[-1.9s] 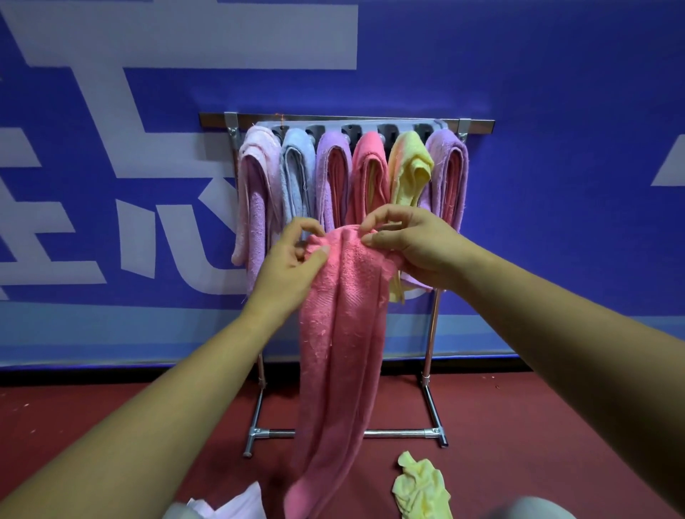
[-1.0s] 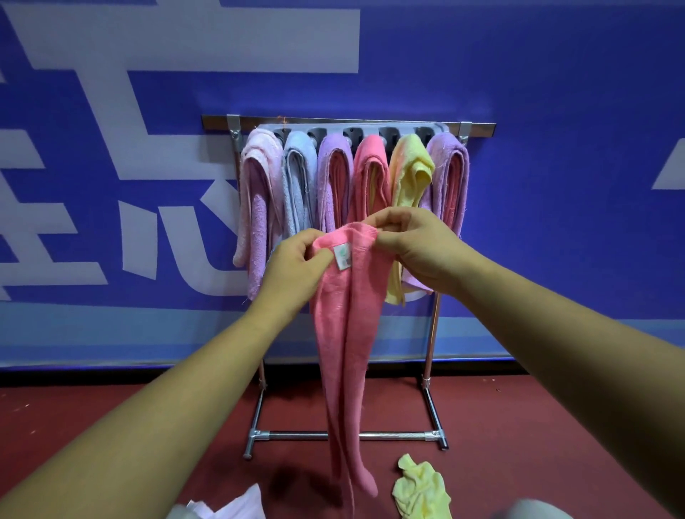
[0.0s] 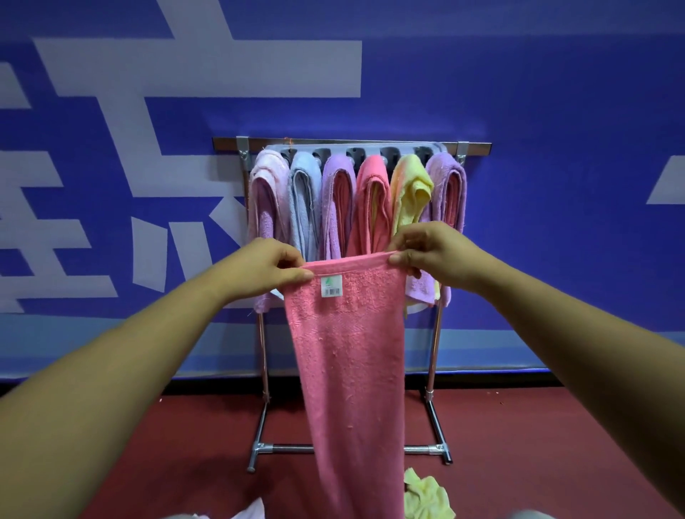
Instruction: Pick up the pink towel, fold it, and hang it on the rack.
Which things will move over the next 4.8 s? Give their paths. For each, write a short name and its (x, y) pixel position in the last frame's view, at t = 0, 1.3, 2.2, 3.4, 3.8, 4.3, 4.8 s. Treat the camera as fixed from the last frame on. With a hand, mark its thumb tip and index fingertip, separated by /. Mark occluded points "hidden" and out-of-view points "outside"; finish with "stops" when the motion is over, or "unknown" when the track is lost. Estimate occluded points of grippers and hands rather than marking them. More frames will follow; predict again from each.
pink towel with white label: (353, 380) (364, 345) (363, 338) (359, 351) (352, 343) (353, 356) (356, 348)
left hand: (313, 276)/(306, 281) (321, 214)/(320, 207) (383, 257)/(387, 260) (351, 254)/(332, 258) (369, 241)/(363, 221) (348, 222)/(351, 214) (364, 276)/(364, 276)
right hand: (390, 260)/(392, 262) (416, 201)/(421, 200) (394, 211)/(398, 215) (384, 240)/(376, 238) (387, 214)/(372, 211) (356, 288)/(350, 286) (365, 252)/(360, 252)

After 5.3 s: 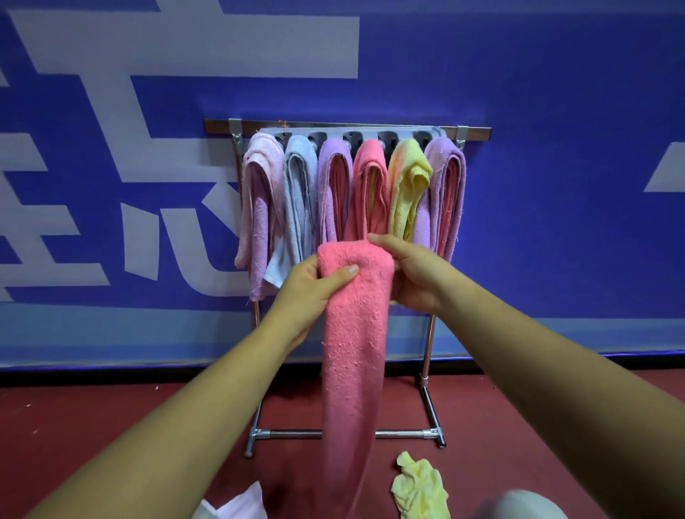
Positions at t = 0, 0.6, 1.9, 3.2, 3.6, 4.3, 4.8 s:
pink towel with white label: (353, 358) (351, 357) (361, 345) (278, 296) (267, 238) (286, 219) (289, 222)
left hand: (355, 271)/(354, 260) (332, 249)/(347, 263) (347, 271)/(351, 261) (274, 207)/(287, 209) (248, 184)/(251, 196) (243, 152)/(241, 152) (250, 145)/(244, 141)
right hand: (364, 241)/(359, 257) (356, 280)/(351, 279) (371, 275)/(368, 277) (281, 207)/(287, 212) (275, 185)/(284, 186) (263, 143)/(273, 141) (272, 131)/(268, 132)

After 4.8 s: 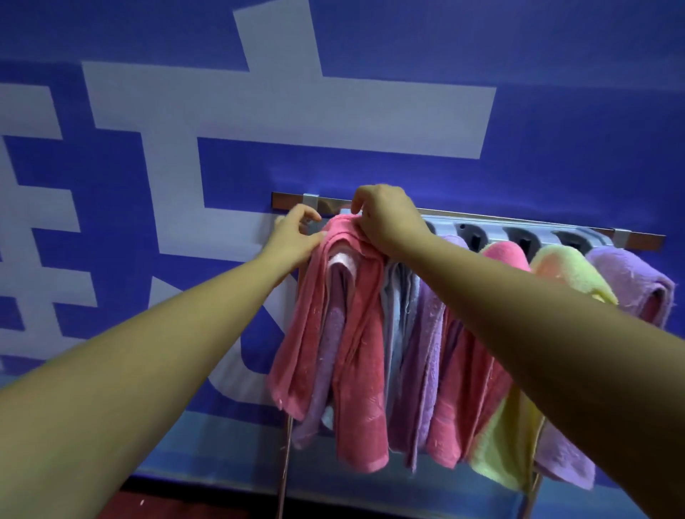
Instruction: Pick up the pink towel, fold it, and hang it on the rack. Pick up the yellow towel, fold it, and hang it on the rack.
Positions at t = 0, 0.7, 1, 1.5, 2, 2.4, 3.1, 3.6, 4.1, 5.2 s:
pink towel with white label: (353, 321) (361, 345) (388, 427) stops
left hand: (329, 230)/(323, 223) (320, 276)/(320, 278) (322, 416)/(319, 419) outside outside outside outside outside outside outside
right hand: (364, 216)/(358, 216) (367, 291)/(372, 274) (421, 434)/(420, 419) outside outside outside outside outside outside outside

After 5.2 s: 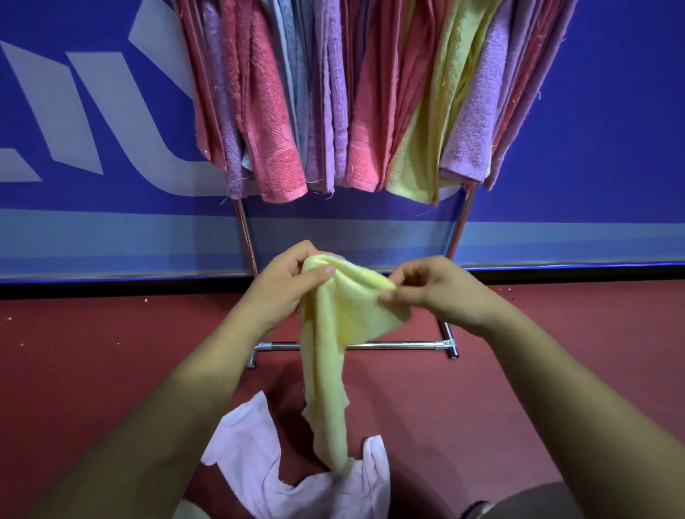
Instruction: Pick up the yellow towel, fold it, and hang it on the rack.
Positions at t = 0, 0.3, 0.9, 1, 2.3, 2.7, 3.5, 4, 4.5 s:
yellow towel with stripes: (330, 342) (350, 354) (359, 342) (360, 345) (363, 325) (371, 332) (357, 333) (368, 341) hidden
left hand: (339, 271)/(323, 275) (361, 299)/(360, 289) (364, 275)/(364, 281) (374, 271)/(376, 279) (312, 318)/(296, 318) (352, 280)/(354, 256) (346, 285)/(321, 290) (322, 262)/(322, 267) outside
right hand: (382, 295)/(391, 300) (373, 274)/(380, 278) (381, 263)/(381, 267) (376, 270)/(373, 272) (448, 234)/(446, 244) (420, 249)/(420, 248) (383, 264)/(390, 273) (415, 254)/(419, 258) outside

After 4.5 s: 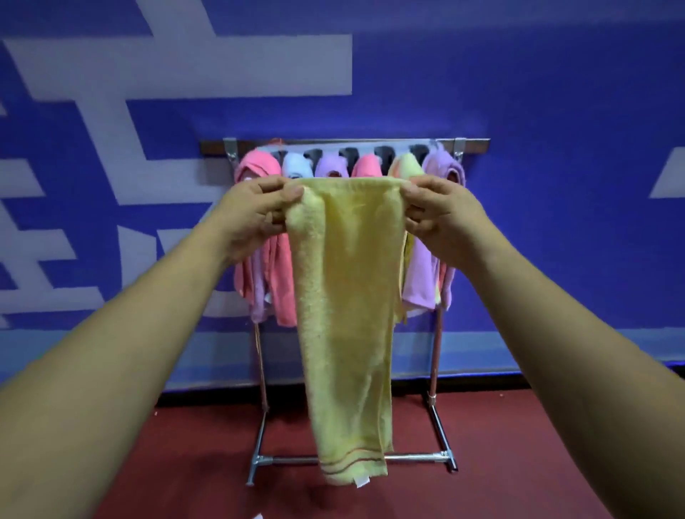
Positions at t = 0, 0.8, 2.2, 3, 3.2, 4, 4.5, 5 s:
yellow towel with stripes: (347, 326) (344, 325) (334, 339) (344, 335) (361, 337) (343, 337) (357, 360) (363, 347)
left hand: (307, 197)/(308, 201) (304, 196)/(291, 194) (357, 172)/(343, 181) (347, 175)/(331, 168) (363, 192)/(356, 200) (338, 202)/(349, 223) (343, 229)/(346, 229) (346, 242)/(355, 256)
right hand: (400, 192)/(399, 192) (401, 174)/(405, 181) (360, 175)/(355, 172) (376, 169)/(373, 169) (372, 179)/(369, 179) (358, 212)/(354, 209) (368, 217)/(361, 239) (362, 234)/(358, 237)

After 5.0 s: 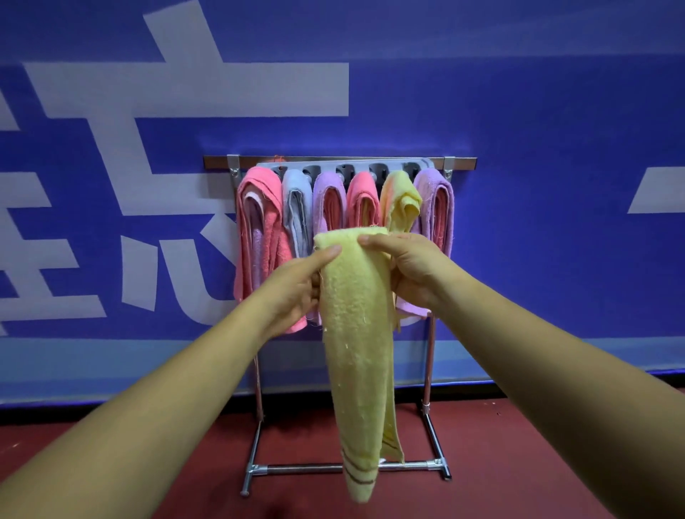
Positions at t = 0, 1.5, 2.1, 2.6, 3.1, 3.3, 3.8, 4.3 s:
yellow towel with stripes: (359, 348) (347, 354) (349, 341) (348, 334) (354, 282) (347, 259) (356, 219) (363, 232)
left hand: (343, 251)/(351, 264) (350, 280)/(351, 282) (342, 265)/(346, 262) (361, 249)/(369, 251) (357, 229)/(348, 245) (355, 201)/(361, 207) (361, 170)/(357, 169) (360, 169)/(352, 165)
right hand: (358, 243)/(354, 247) (371, 264)/(368, 264) (371, 269)/(379, 276) (363, 235)/(355, 246) (377, 227)/(383, 237) (374, 202)/(389, 206) (370, 168)/(381, 172) (383, 167)/(376, 167)

